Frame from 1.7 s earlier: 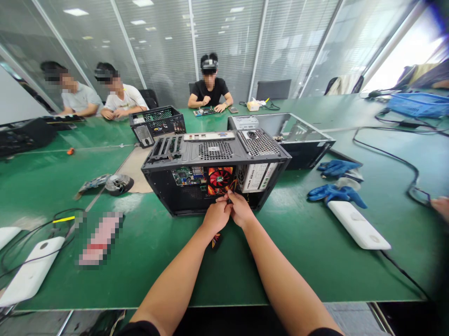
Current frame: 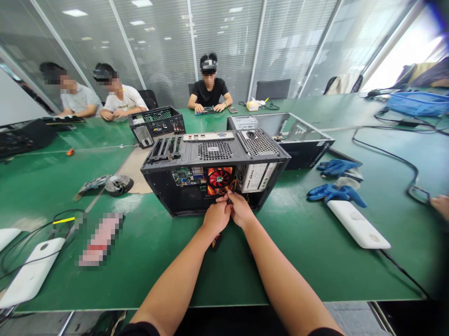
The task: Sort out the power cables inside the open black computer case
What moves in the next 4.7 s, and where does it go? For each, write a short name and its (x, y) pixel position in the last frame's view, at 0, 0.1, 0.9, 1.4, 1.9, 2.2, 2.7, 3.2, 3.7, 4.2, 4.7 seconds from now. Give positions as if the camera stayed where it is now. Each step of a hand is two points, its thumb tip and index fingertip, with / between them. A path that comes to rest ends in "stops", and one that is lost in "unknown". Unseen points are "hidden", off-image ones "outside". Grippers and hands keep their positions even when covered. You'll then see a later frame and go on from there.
multicolored power cable bundle: (215, 240) (215, 240) (215, 241) (216, 241) (216, 241) (216, 240) (216, 241) (216, 242) (217, 241) (218, 240) (230, 200)

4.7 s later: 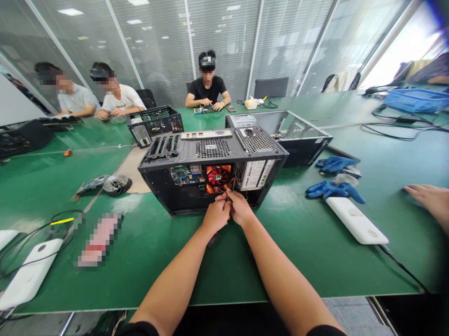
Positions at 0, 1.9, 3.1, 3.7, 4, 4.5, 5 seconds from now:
multicolored power cable bundle: (229, 198) (231, 196) (231, 197) (228, 213) (226, 213) (232, 196) (230, 193)

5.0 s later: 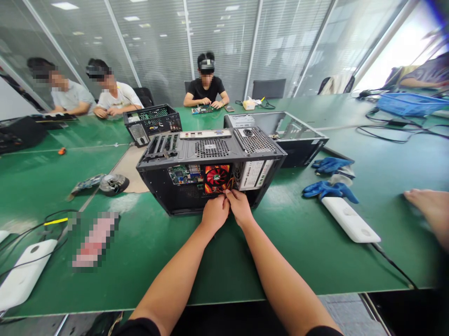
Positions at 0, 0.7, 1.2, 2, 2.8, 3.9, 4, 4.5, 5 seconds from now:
multicolored power cable bundle: (228, 192) (227, 201) (224, 211) (220, 222) (222, 227) (230, 196) (230, 195) (229, 190) (229, 192)
right hand: (226, 190)/(223, 194) (226, 191)/(229, 195) (228, 190)/(228, 192) (227, 189)/(228, 194) (229, 189)/(228, 191) (228, 188)/(227, 190) (228, 188)/(227, 190) (225, 191)/(228, 198) (227, 192)/(231, 200)

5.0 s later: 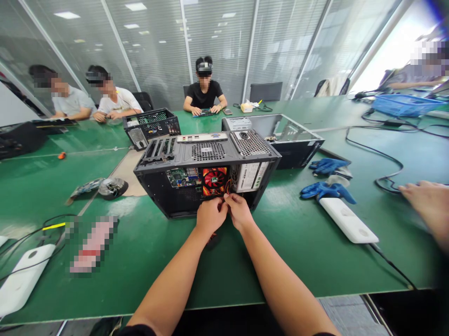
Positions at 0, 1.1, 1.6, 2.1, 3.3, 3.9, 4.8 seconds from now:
multicolored power cable bundle: (227, 194) (230, 233) (225, 229) (230, 231) (232, 232) (227, 229) (226, 228)
left hand: (225, 203)/(225, 206) (232, 188)/(231, 190) stops

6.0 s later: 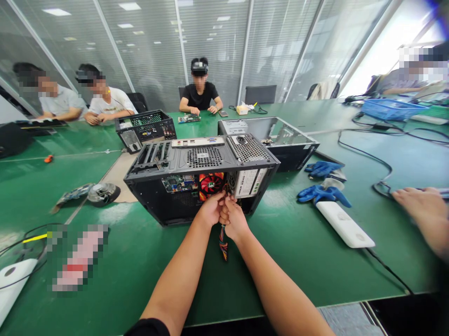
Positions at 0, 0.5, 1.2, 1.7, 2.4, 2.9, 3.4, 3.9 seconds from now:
multicolored power cable bundle: (222, 236) (222, 236) (222, 236) (222, 237) (216, 226) (222, 206) (213, 216) (219, 232)
left hand: (227, 191)/(230, 196) (229, 190)/(228, 194) (229, 190)/(228, 195) (228, 194)/(220, 203) (225, 194)/(225, 200) (223, 197)/(222, 204) (224, 196)/(225, 207) (225, 196)/(229, 205)
right hand: (226, 195)/(224, 204) (228, 195)/(227, 203) (226, 196)/(225, 204) (225, 196)/(224, 203) (220, 202)/(224, 214) (223, 195)/(224, 201) (222, 189)/(224, 191) (222, 187)/(217, 190)

